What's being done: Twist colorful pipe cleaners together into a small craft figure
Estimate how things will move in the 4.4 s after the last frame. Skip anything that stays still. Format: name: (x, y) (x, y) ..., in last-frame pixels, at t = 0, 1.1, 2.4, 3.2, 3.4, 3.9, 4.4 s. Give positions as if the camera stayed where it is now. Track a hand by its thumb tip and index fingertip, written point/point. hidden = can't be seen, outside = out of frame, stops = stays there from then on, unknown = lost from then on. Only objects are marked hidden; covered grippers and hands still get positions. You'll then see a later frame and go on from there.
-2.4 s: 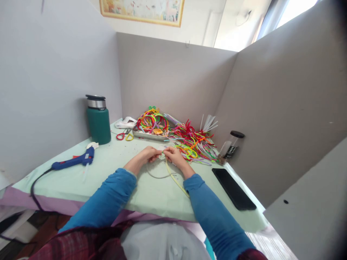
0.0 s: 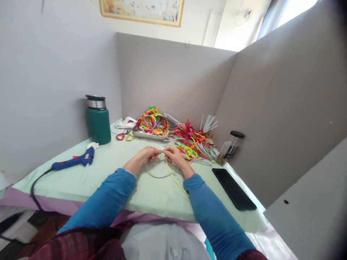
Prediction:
right hand: (164, 152)/(164, 153) (164, 151)/(165, 154) (163, 150)/(165, 156) (171, 143)/(168, 150) (168, 149)/(169, 155) (186, 144)/(184, 145) (190, 151)/(191, 152)

